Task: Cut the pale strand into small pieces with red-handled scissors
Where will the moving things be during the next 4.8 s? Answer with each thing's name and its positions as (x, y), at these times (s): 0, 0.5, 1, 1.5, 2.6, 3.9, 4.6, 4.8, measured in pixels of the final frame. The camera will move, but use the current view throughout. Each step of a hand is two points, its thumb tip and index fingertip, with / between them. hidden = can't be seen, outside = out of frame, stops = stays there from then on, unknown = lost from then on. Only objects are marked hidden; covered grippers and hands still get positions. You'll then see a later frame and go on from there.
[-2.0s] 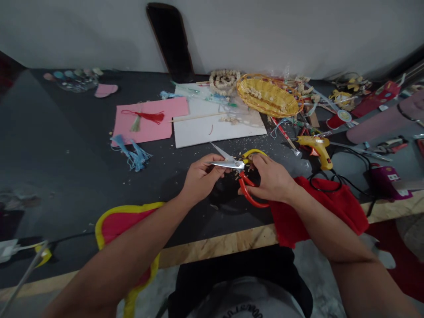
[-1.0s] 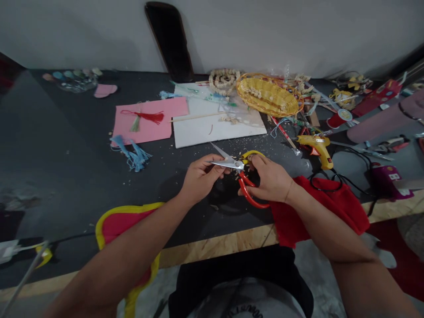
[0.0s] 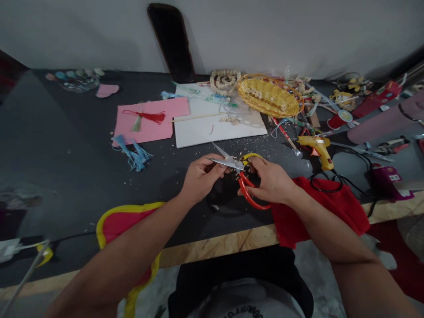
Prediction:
right hand: (238, 190)/(247, 168) (239, 191)/(246, 166) (239, 189)/(246, 166) (238, 191)/(245, 161) (237, 189)/(244, 159) (238, 188)/(245, 164) (237, 191)/(245, 158) (238, 191)/(245, 162)

